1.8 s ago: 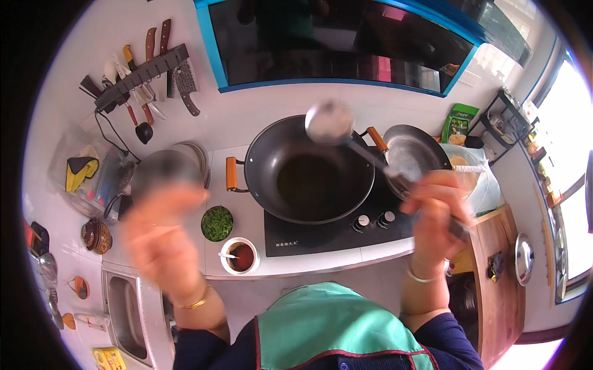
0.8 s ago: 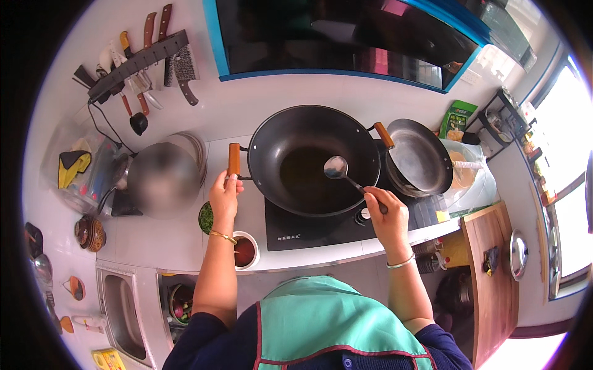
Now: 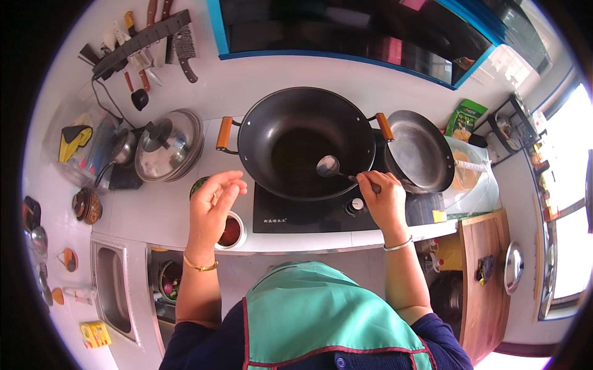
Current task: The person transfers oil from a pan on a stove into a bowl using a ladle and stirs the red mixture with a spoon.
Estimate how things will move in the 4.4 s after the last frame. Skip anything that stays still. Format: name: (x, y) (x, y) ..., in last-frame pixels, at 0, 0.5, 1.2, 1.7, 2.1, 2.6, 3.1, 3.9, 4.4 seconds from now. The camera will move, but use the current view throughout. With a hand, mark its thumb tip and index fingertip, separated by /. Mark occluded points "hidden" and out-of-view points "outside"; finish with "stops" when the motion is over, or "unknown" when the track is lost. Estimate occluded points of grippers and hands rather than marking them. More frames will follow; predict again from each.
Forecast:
steel ladle with dark handle: (346, 176) (347, 172) (342, 170) (157, 260) hidden hidden hidden hidden hidden
left hand: (235, 186)/(240, 174) (243, 235)/(245, 224) (236, 227)/(241, 218) (167, 264)/(152, 249) unknown
right hand: (361, 177)/(363, 179) (362, 171)/(364, 175) (364, 177)/(362, 178) (164, 254)/(163, 256) unknown

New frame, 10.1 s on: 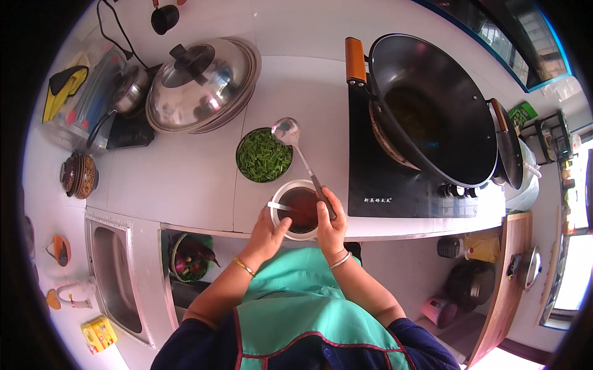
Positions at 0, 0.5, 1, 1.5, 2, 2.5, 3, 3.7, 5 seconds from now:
steel ladle with dark handle: (307, 166) (389, 110) (501, 133) (505, 131) (487, 143) (458, 123) (456, 123) (471, 129) (450, 132)
white bowl of red chili mixture: (300, 209) (381, 212) (490, 182) (490, 173) (489, 203) (494, 152) (455, 47) (459, 50) (464, 65)
small metal spoon: (280, 206) (321, 192) (455, 169) (456, 149) (461, 172) (461, 125) (416, 23) (425, 36) (430, 51)
left hand: (286, 220)/(275, 199) (319, 240)/(304, 160) (454, 205)/(420, 148) (454, 181)/(431, 148) (454, 198)/(440, 173) (458, 146)/(435, 124) (428, 38)/(402, 36) (433, 50)/(400, 40) (437, 66)/(400, 47)
right hand: (319, 203)/(324, 189) (429, 201)/(424, 160) (517, 167)/(513, 154) (515, 161)/(515, 152) (499, 151)/(497, 149) (470, 129)/(469, 128) (469, 133)/(468, 132) (480, 133)/(479, 135) (464, 137)/(462, 136)

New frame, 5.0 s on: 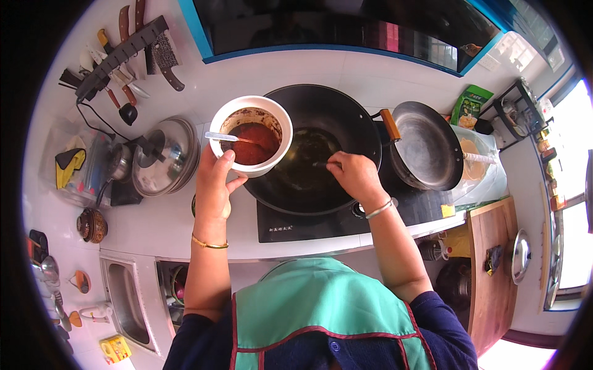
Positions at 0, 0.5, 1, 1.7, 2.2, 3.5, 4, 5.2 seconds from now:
steel ladle with dark handle: (318, 165) (329, 173) (344, 149) (317, 171) (342, 167) (335, 140) (317, 152) (354, 160)
white bowl of red chili mixture: (250, 135) (246, 137) (243, 132) (233, 134) (233, 133) (242, 126) (242, 130) (245, 131)
small metal spoon: (228, 138) (224, 139) (220, 136) (210, 138) (210, 138) (219, 129) (220, 133) (228, 150)
left hand: (227, 151)/(225, 135) (224, 152)/(222, 138) (220, 150)/(218, 135) (211, 151)/(209, 136) (211, 152)/(210, 136) (215, 143)/(215, 128) (216, 147)/(214, 131) (225, 149)/(220, 135)
right hand: (333, 165)/(337, 162) (350, 166)/(353, 165) (357, 150)/(364, 152) (338, 161)/(343, 160) (355, 161)/(360, 162) (348, 141)/(354, 144) (332, 149)/(337, 150) (375, 166)/(381, 161)

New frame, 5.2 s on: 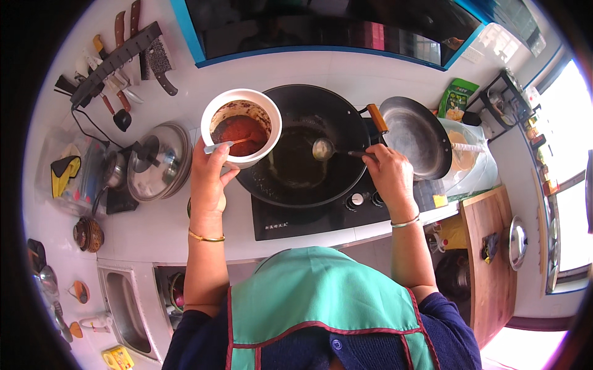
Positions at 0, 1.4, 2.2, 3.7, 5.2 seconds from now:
steel ladle with dark handle: (347, 153) (343, 152) (342, 153) (346, 173) (345, 143)
white bowl of red chili mixture: (241, 127) (247, 130) (242, 136) (240, 135) (228, 128)
small metal spoon: (225, 145) (233, 149) (226, 155) (225, 155) (213, 148)
left hand: (223, 143)/(217, 132) (233, 148)/(221, 133) (225, 155)/(217, 138) (220, 155)/(217, 141) (209, 147)/(203, 136)
right hand: (367, 158)/(372, 152) (368, 160)/(374, 155) (364, 162)/(370, 158) (355, 174)/(364, 173) (361, 144)/(362, 140)

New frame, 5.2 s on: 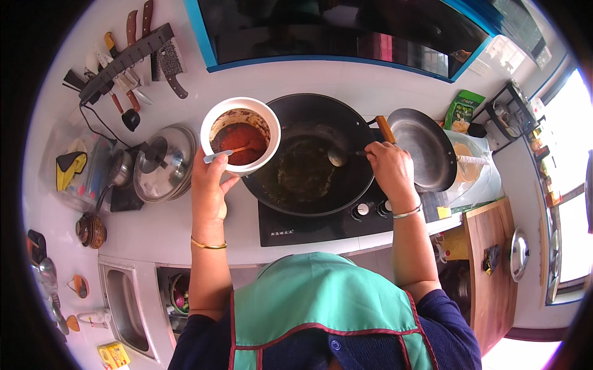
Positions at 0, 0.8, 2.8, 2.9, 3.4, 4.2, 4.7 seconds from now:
steel ladle with dark handle: (354, 154) (342, 179) (345, 176) (341, 177) (340, 180) (340, 173) (341, 167)
white bowl of red chili mixture: (240, 135) (244, 136) (244, 140) (247, 138) stops
left hand: (221, 153)/(214, 141) (226, 153)/(221, 141) (225, 157)/(220, 144) (227, 157)/(221, 144) (228, 160)/(224, 145) stops
right hand: (370, 156)/(371, 153) (353, 168)/(360, 179) (362, 178)/(367, 176) (359, 184)/(365, 180) (360, 188)/(366, 183) (362, 180)/(367, 174) (361, 173)/(366, 168)

